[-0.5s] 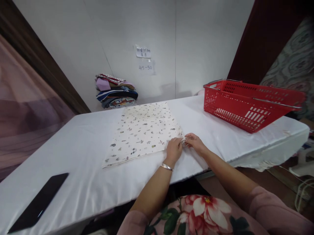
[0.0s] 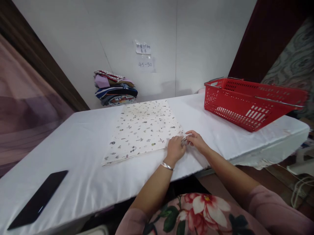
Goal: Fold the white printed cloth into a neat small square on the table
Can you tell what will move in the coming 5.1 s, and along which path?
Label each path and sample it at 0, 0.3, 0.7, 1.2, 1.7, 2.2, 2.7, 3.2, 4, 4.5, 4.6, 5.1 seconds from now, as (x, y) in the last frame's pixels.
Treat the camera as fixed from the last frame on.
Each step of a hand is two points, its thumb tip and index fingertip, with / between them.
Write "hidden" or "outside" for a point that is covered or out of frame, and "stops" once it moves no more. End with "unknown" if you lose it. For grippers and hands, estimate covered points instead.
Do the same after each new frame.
left hand: (183, 143)/(185, 139) (177, 138)/(179, 136) (177, 139)/(180, 136) (180, 140)/(183, 137) (182, 141)/(184, 139) (183, 141)/(185, 140) (184, 140)/(185, 142) (184, 141)/(185, 143) (184, 142)/(185, 143) (184, 146)/(186, 142) (183, 145)/(185, 142) (182, 144)/(184, 143)
right hand: (187, 139)/(185, 134) (185, 141)/(187, 143) (185, 144)/(186, 144) (187, 139)/(187, 135) (186, 139)/(187, 134) (186, 139)/(186, 134) (186, 140)/(187, 134) (187, 140)/(187, 133) (188, 141)/(187, 134) (187, 139)/(185, 134) (186, 139)/(185, 133) (183, 128)/(182, 128)

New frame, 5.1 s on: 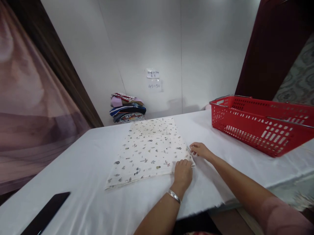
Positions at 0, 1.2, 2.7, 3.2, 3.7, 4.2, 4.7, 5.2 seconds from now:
white printed cloth: (152, 149) (151, 150) (151, 150) (151, 150) (150, 151) (151, 152) (146, 160) (147, 160)
left hand: (189, 168)/(192, 167) (190, 170)/(193, 170) (190, 170)/(192, 170) (191, 171)/(192, 170) (190, 168)/(193, 167) (191, 175)/(193, 173) (150, 183)/(149, 185) (182, 176)/(189, 171)
right hand: (190, 148)/(189, 149) (180, 138)/(182, 139) (179, 138)/(181, 140) (178, 139)/(181, 140) (176, 139)/(180, 138) (179, 141)/(182, 140) (183, 169)/(183, 153) (186, 169)/(185, 153)

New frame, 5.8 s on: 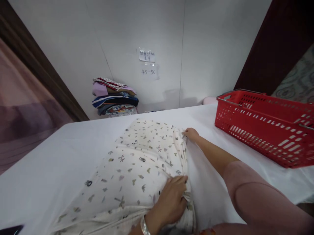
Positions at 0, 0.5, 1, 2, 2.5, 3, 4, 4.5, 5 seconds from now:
white printed cloth: (137, 171) (138, 169) (141, 170) (140, 193) (135, 77) (150, 145) (151, 159) (154, 157) (153, 156)
left hand: (182, 201)/(191, 193) (181, 202)/(190, 195) (183, 208)/(192, 200) (19, 201)/(33, 183) unknown
right hand: (183, 133)/(185, 134) (185, 131)/(186, 130) (188, 127)/(190, 128) (229, 126)/(227, 123) (225, 37)/(220, 30) (207, 143)/(207, 141) (204, 173)/(199, 169) (188, 174)/(180, 171) (193, 175)/(182, 173)

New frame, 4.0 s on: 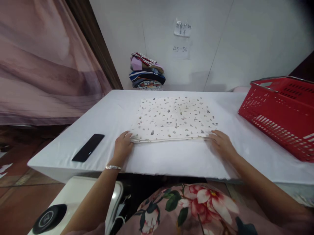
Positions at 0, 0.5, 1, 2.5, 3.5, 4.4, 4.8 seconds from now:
left hand: (131, 142)/(133, 135) (159, 137)/(164, 135) (164, 138)/(169, 136) (178, 143)/(177, 139) (180, 139)/(180, 140) stops
right hand: (212, 140)/(209, 137) (199, 138)/(192, 135) (202, 140)/(194, 137) (188, 141)/(185, 139) (189, 135)/(184, 134) (189, 137)/(185, 135) (188, 139)/(184, 137)

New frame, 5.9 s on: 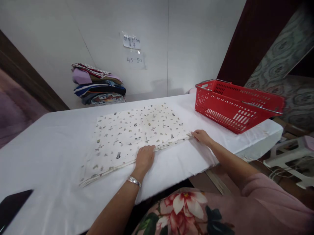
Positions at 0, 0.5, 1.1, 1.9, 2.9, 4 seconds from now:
white printed cloth: (137, 133) (137, 133) (140, 135) (148, 137) (148, 137) (146, 137)
left hand: (152, 152)/(155, 148) (152, 152)/(155, 149) (154, 154)/(157, 154) (159, 156)/(159, 156) (81, 190)/(87, 182) (84, 177)/(81, 181)
right hand: (191, 132)/(194, 137) (189, 134)/(192, 137) (192, 132)/(194, 133) (164, 154)/(159, 146) (160, 163)/(154, 155) (151, 172)/(142, 163)

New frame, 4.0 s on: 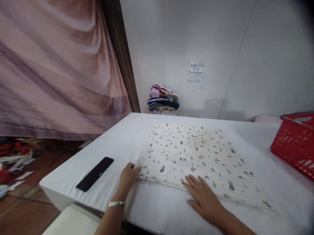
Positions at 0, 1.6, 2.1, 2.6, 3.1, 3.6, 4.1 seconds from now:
white printed cloth: (192, 157) (181, 154) (182, 153) (182, 153) (184, 155) (187, 155) (189, 157)
right hand: (190, 203)/(183, 184) (234, 186)/(233, 176) (270, 193)/(265, 189) (264, 195)/(265, 196) (272, 197)/(280, 210) (273, 203)/(278, 210) (219, 195)/(215, 191)

